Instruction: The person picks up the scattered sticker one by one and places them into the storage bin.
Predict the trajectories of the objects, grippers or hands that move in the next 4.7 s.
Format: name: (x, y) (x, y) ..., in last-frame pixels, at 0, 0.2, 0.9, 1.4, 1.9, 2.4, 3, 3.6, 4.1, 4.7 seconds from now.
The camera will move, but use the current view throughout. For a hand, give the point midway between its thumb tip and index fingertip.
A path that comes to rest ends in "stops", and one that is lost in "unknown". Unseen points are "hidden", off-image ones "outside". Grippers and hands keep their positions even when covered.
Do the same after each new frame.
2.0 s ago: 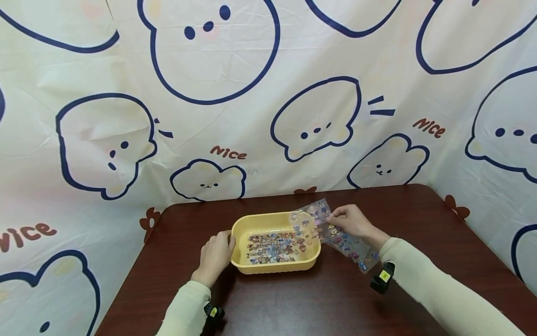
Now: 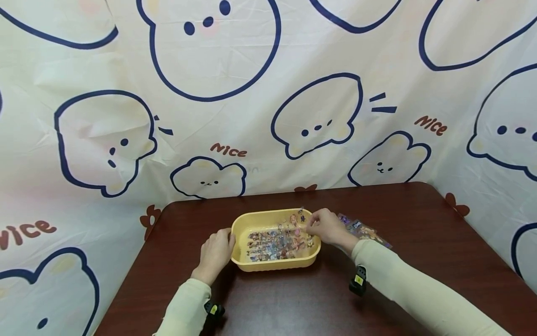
right hand: (301, 231) (299, 232) (299, 225) (299, 224) (303, 219) (314, 216) (326, 215) (338, 217) (348, 221) (359, 232)

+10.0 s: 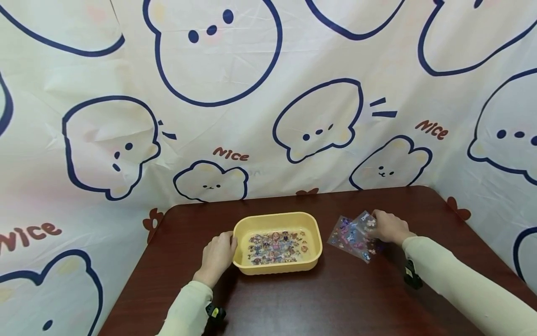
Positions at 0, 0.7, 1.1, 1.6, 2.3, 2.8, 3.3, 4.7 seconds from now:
clear sticker sheet with pastel blue and purple figures: (364, 235) (367, 239) (367, 239) (365, 234) (361, 227) (355, 222) (345, 222) (316, 227)
right hand: (365, 227) (372, 228) (371, 227) (371, 225) (366, 219) (361, 214) (352, 214) (323, 220)

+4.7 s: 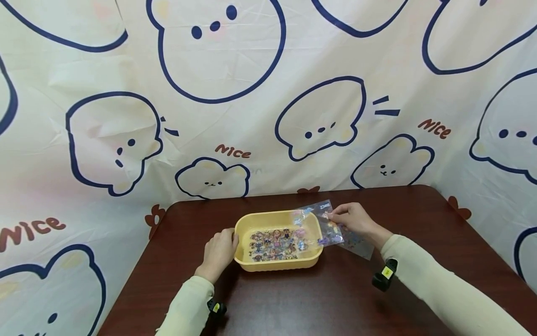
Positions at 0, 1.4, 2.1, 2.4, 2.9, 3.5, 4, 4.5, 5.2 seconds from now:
clear sticker sheet with pastel blue and purple figures: (317, 225) (297, 235) (294, 237) (292, 239) (288, 242) stops
right hand: (324, 218) (303, 227) (299, 231) (300, 232) (302, 236) (300, 234) (297, 231) (296, 227) (301, 220)

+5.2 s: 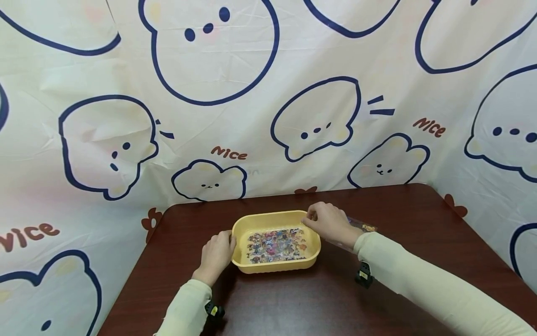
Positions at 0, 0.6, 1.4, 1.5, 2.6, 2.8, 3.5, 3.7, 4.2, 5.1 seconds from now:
right hand: (298, 221) (306, 218) (322, 214) (325, 214) (344, 218) (345, 219) (354, 225) (354, 226) (355, 230) (355, 231)

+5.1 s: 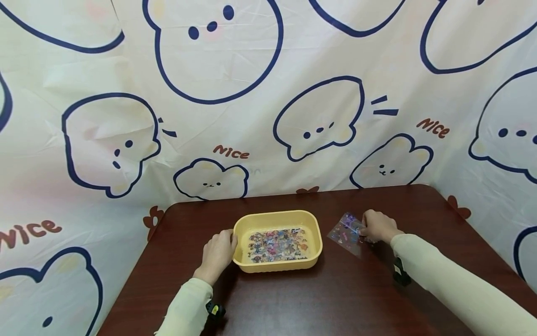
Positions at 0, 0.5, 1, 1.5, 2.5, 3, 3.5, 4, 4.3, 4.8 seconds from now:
clear sticker sheet with purple, blue and gold figures: (352, 234) (351, 233) (350, 235) (350, 231) (351, 228) (354, 224) (352, 219) (351, 212) (350, 210) (345, 207)
right hand: (357, 231) (355, 228) (358, 228) (361, 229) (363, 227) (365, 226) (365, 220) (364, 216) (363, 212) (357, 210)

